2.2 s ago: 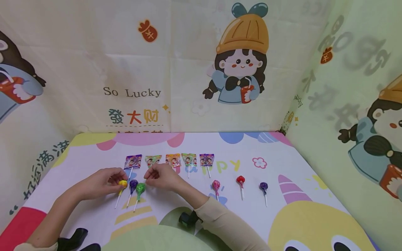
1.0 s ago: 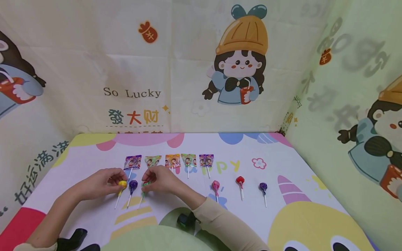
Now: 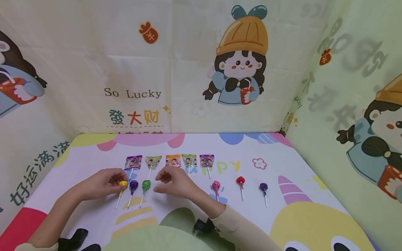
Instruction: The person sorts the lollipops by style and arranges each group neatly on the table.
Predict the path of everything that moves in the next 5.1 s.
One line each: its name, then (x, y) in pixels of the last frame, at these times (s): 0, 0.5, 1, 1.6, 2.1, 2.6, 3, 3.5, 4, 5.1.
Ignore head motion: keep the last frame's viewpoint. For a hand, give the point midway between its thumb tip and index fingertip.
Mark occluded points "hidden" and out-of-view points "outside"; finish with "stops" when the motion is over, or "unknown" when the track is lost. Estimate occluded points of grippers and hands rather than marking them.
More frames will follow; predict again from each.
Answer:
pink round lollipop: (216, 188) (216, 188) (216, 188) (216, 188) (216, 187) (216, 187) (215, 186) (209, 182) (198, 180) (165, 179)
right hand: (154, 187) (172, 190) (193, 190) (211, 186) (212, 188) (212, 188) (211, 188) (205, 183) (193, 180) (159, 180)

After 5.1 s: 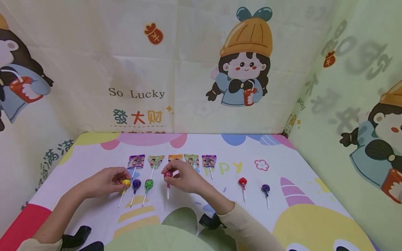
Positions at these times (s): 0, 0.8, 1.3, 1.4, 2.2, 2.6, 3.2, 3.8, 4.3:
pink round lollipop: (168, 178) (161, 183) stops
right hand: (162, 179) (155, 185) (154, 186) (155, 185) (185, 190) (198, 194) (218, 191) (236, 183) (241, 181)

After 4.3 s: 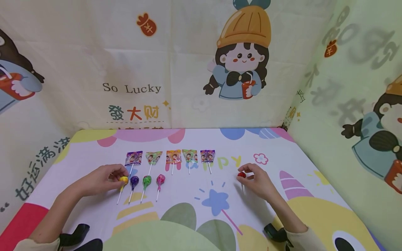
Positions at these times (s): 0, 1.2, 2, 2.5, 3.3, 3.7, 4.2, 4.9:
red round lollipop: (242, 177) (242, 178) (238, 174) (229, 172) (213, 170) (204, 172) (193, 174) (180, 177)
right hand: (239, 177) (239, 179) (235, 175) (226, 173) (210, 172) (200, 173) (188, 176) (176, 179)

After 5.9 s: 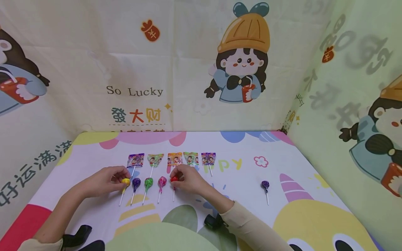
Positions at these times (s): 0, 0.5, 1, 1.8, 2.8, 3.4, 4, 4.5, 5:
right hand: (170, 183) (171, 183) (182, 183) (201, 184) (225, 179) (243, 177) (259, 176) (264, 182) (263, 186)

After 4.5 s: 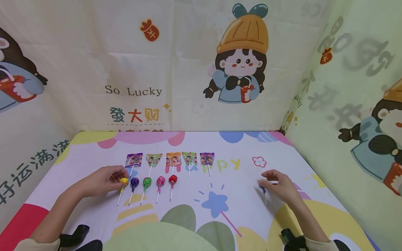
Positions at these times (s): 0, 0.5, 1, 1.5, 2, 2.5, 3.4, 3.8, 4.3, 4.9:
purple round lollipop: (264, 188) (264, 185) (264, 184) (262, 180) (255, 173) (245, 170) (227, 167) (218, 166) (208, 167) (196, 172)
right hand: (262, 182) (261, 186) (261, 186) (259, 181) (253, 173) (242, 170) (223, 167) (214, 166) (203, 168) (190, 173)

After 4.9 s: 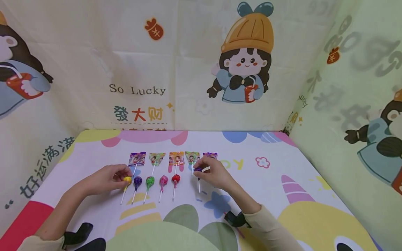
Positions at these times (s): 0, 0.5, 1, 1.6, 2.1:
purple round lollipop: (199, 172) (189, 177) (188, 179) stops
right hand: (193, 173) (184, 178) (182, 180) (182, 180) (193, 181)

